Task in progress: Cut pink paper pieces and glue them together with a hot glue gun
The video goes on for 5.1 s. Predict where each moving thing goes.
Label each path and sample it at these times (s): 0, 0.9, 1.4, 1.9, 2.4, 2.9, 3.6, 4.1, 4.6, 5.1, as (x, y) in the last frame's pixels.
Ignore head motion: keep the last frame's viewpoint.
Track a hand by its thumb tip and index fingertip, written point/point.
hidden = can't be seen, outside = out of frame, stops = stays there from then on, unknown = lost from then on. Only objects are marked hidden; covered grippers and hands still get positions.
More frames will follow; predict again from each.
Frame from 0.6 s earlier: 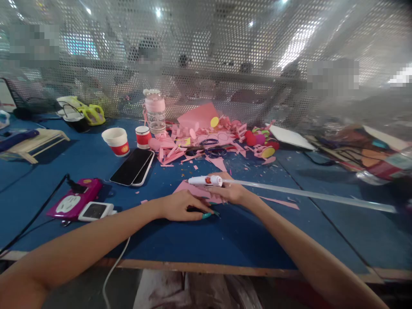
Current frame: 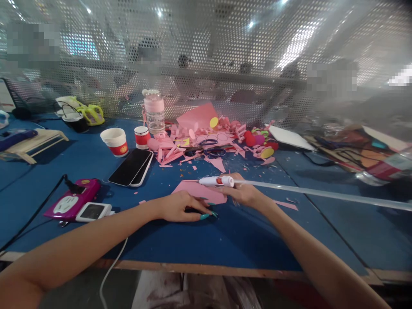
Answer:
white hot glue gun: (222, 181) (215, 181) (238, 181) (215, 178) (248, 179) (245, 164) (249, 173) stops
left hand: (203, 219)/(215, 216) (201, 219)/(214, 216) (203, 219)/(215, 216) (203, 221)/(215, 217) (202, 220)/(215, 217) (199, 210)/(212, 203) (187, 185)/(188, 170) (188, 183)/(187, 162) (198, 192)/(197, 170) (198, 196)/(198, 167)
right hand: (220, 188)/(222, 192) (211, 188)/(213, 194) (235, 188)/(241, 195) (213, 186)/(220, 192) (246, 186)/(250, 191) (252, 170)/(250, 165) (201, 218)/(192, 192) (215, 219)/(199, 200) (225, 188)/(213, 178) (209, 195)/(213, 164)

